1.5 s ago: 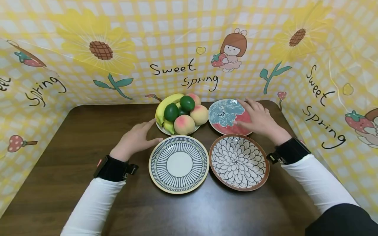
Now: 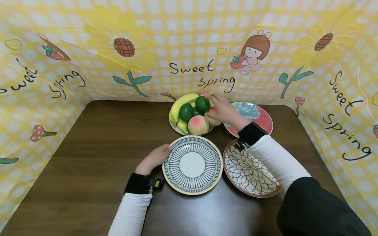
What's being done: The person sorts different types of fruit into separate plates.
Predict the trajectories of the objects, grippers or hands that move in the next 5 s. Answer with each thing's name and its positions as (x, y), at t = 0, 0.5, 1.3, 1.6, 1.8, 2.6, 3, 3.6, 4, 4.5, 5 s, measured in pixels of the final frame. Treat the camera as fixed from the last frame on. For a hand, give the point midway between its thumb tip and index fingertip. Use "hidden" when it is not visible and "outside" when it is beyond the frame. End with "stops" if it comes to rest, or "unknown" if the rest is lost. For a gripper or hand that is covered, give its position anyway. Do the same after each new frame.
green avocado: (203, 104) (203, 104) (200, 104) (200, 101) (201, 100) (201, 105) (200, 110) (200, 117) (199, 123) (198, 133) (200, 146)
right hand: (199, 104) (190, 104) (190, 103) (190, 100) (192, 99) (190, 103) (190, 108) (190, 116) (188, 121) (186, 133) (189, 146)

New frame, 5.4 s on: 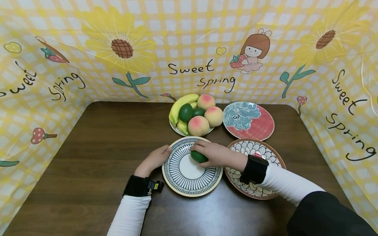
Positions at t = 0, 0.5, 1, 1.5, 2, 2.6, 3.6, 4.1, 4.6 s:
right hand: (189, 157) (189, 161) (189, 161) (188, 161) (184, 152) (179, 136) (178, 121) (178, 115) (178, 112)

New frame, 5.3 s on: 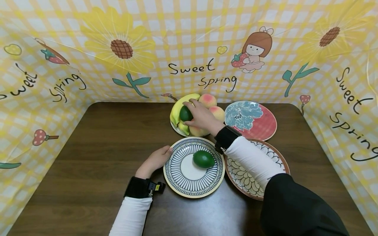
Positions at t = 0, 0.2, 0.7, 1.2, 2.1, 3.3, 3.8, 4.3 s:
green avocado: (186, 113) (186, 113) (186, 113) (186, 114) (186, 114) (190, 114) (189, 122) (189, 132)
right hand: (178, 113) (178, 113) (179, 113) (177, 113) (177, 113) (179, 112) (179, 121) (177, 131)

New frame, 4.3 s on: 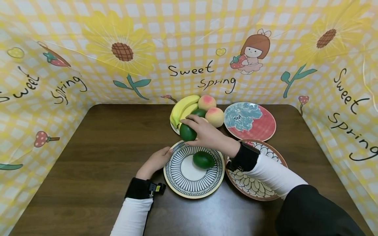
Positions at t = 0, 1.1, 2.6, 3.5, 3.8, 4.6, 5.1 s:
green avocado: (188, 132) (193, 159) (198, 179) (198, 179) (198, 179) (195, 176) (195, 176)
right hand: (177, 132) (182, 160) (189, 183) (190, 184) (189, 183) (187, 180) (185, 157)

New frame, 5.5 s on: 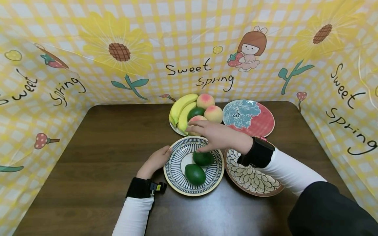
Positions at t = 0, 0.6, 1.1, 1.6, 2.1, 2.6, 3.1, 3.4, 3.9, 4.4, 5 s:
right hand: (186, 141) (186, 126) (188, 117) (188, 110) (188, 107) (186, 109) (185, 110) (184, 111) (186, 118) stops

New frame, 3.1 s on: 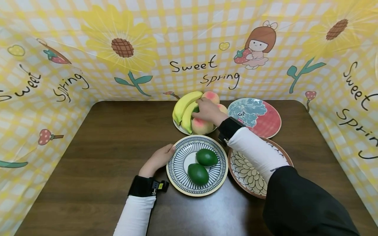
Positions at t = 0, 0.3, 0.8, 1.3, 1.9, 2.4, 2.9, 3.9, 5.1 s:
green avocado: (196, 110) (196, 110) (194, 112) hidden hidden (193, 112) (194, 111) (194, 108) (184, 144)
right hand: (189, 108) (188, 109) (190, 117) (190, 117) (190, 115) (190, 115) (189, 115) (185, 109) (173, 144)

